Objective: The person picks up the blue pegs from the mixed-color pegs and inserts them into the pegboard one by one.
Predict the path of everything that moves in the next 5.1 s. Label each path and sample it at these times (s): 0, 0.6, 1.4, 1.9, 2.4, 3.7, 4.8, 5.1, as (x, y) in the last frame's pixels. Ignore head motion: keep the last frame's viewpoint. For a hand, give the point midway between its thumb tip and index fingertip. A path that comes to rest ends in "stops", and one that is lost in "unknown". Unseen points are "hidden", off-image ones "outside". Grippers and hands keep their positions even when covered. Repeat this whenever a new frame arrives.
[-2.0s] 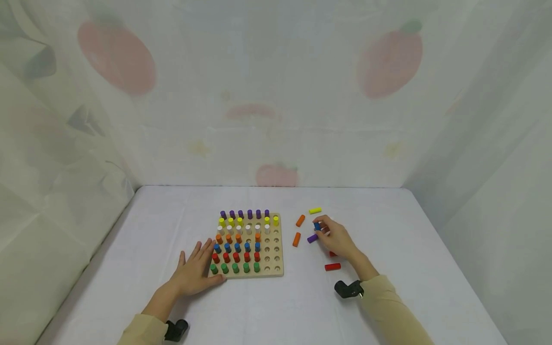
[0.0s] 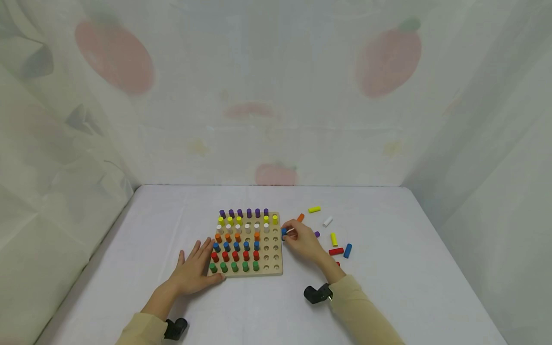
blue peg: (284, 233) (271, 239) (267, 242) stops
right hand: (277, 234) (264, 240) (260, 243) (259, 246) (259, 247) (287, 232) (331, 238) (336, 242)

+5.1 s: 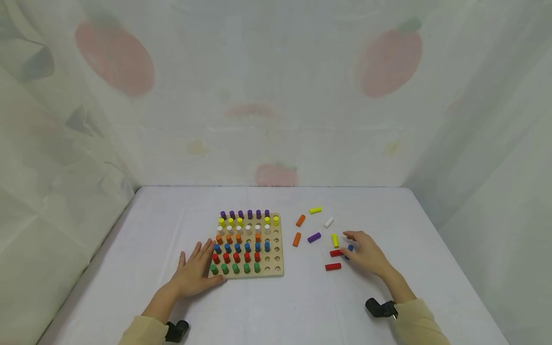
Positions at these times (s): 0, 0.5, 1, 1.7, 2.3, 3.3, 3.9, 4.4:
blue peg: (349, 250) (349, 251) (350, 250) (349, 247) (342, 236) (316, 233) (307, 234) (301, 235)
right hand: (337, 243) (343, 250) (344, 253) (343, 250) (336, 238) (310, 235) (300, 237) (294, 236)

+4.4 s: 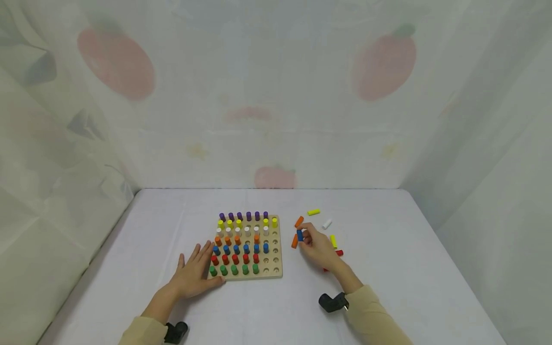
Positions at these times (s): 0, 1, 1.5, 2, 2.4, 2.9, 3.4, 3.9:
blue peg: (299, 236) (283, 240) (279, 242) (277, 245) stops
right hand: (292, 237) (275, 241) (271, 244) (269, 246) stops

